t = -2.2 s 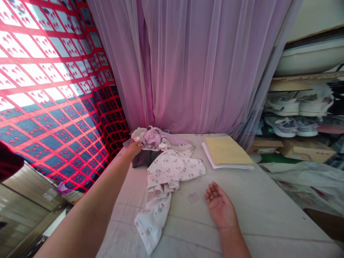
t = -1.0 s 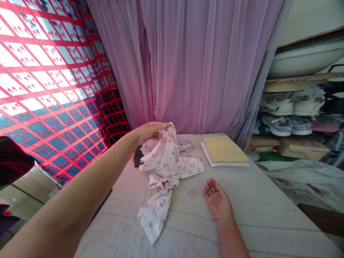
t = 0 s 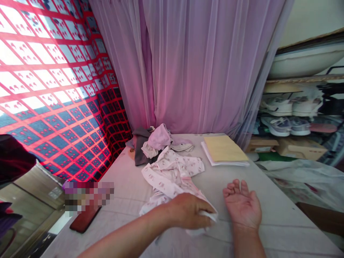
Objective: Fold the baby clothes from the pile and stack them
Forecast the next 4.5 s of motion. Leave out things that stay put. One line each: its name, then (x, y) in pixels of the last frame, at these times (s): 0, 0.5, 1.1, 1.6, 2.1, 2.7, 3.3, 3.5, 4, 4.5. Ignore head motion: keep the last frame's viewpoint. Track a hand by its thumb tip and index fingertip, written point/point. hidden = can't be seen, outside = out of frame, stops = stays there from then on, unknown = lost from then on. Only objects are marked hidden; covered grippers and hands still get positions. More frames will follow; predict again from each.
white printed long-sleeve baby shirt with pink collar: (177, 188) (190, 203) (187, 189) stops
white printed baby pants: (180, 163) (180, 163) (177, 166) (172, 144) (162, 136) stops
left hand: (207, 217)/(215, 211) (171, 169)/(172, 170) (163, 161)/(163, 155) (162, 119)/(162, 122) (160, 146)/(157, 139) (162, 178)/(162, 170) (154, 191)/(158, 185) (154, 195)/(157, 189) (153, 195)/(157, 193) (151, 195)/(156, 193)
right hand: (249, 187)/(240, 182) (242, 184)/(235, 179) (253, 188)/(245, 181) (249, 187)/(242, 181) (245, 186)/(239, 180) (239, 185)/(234, 179) (234, 182)/(229, 178) (225, 181)/(221, 177) (217, 182)/(215, 178) (219, 184)/(217, 180)

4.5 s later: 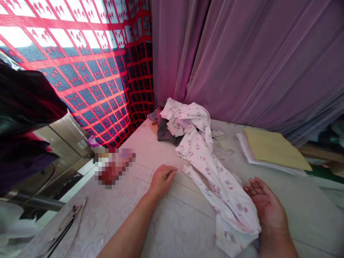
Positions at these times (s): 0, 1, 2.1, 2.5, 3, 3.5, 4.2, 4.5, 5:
white printed long-sleeve baby shirt with pink collar: (215, 181) (200, 190) (214, 169) (212, 155) (229, 137) (203, 161) (203, 187) (202, 187) (195, 175)
left hand: (173, 172)/(179, 171) (167, 164)/(168, 157) (226, 222)/(214, 188) (162, 149)/(165, 148) (140, 51)/(141, 63) (200, 49)/(189, 55) (169, 171)/(166, 163) (164, 161)/(162, 159) (178, 204)/(177, 196)
right hand: (260, 185)/(256, 180) (188, 218)/(184, 220) (245, 106)/(239, 109) (321, 96)/(306, 110) unknown

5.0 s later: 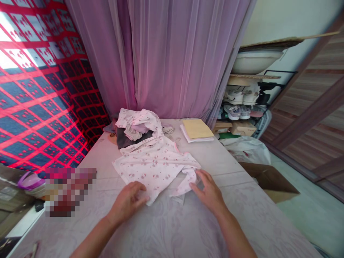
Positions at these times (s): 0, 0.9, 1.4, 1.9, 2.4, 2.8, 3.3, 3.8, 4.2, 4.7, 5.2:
white printed long-sleeve baby shirt with pink collar: (155, 166) (154, 177) (150, 181) (156, 168) (155, 166) (151, 166) (151, 169) (154, 160) (152, 162) (158, 170) (158, 171)
left hand: (144, 193)/(144, 188) (122, 178)/(123, 185) (118, 165)/(116, 167) (127, 150)/(130, 144) (128, 174)/(130, 167) (118, 186)/(120, 184) (121, 194)/(121, 192) (122, 170)/(121, 169) (122, 178)/(116, 168) (122, 186)/(119, 176) (121, 189)/(118, 180)
right hand: (194, 184)/(194, 171) (188, 164)/(186, 167) (167, 146)/(167, 142) (180, 143)/(180, 139) (190, 189)/(188, 182) (201, 168)/(195, 157) (212, 175)/(210, 175) (191, 138)/(192, 133) (189, 169)/(190, 170) (200, 177)/(199, 179) (200, 177)/(200, 178)

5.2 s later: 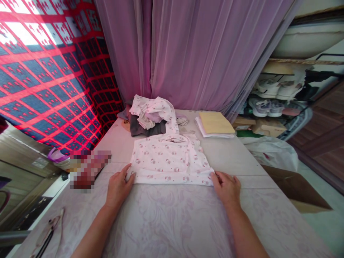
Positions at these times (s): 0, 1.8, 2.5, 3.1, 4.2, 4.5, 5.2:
left hand: (133, 174)/(130, 165) (132, 173)/(132, 168) (133, 174)/(135, 169) (133, 176)/(135, 171) (154, 191)/(155, 175) (154, 190)/(152, 173) (154, 192)/(156, 177)

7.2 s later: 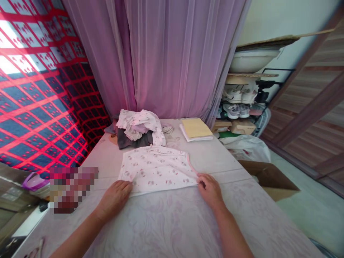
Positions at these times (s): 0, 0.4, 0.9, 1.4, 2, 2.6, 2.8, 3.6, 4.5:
left hand: (127, 190)/(131, 191) (123, 189)/(131, 186) (132, 182)/(129, 186) (126, 183)/(127, 182) (134, 179)/(133, 177) (136, 180)/(138, 174) (159, 175)/(162, 171) (169, 171)/(170, 168) (161, 189)/(163, 192)
right hand: (202, 184)/(197, 183) (202, 183)/(198, 184) (202, 183)/(198, 184) (202, 183)/(198, 184) (202, 184)/(198, 184) (198, 181)/(197, 181) (199, 182)/(196, 181) (201, 181)/(197, 180) (196, 182)/(191, 181)

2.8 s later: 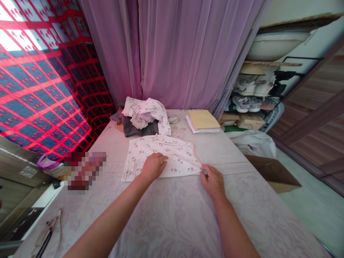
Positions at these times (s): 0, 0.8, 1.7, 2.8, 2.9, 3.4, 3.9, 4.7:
left hand: (164, 162)/(167, 159) (174, 160)/(175, 157) (166, 176)/(167, 178) (153, 177)/(155, 165) (149, 177)/(151, 165) (147, 176)/(150, 165) unknown
right hand: (202, 171)/(200, 170) (205, 170)/(200, 169) (200, 171)/(194, 170) (179, 169)/(178, 159) (185, 170)/(184, 160) (207, 167)/(202, 165) (207, 168)/(203, 164) (203, 175)/(204, 167)

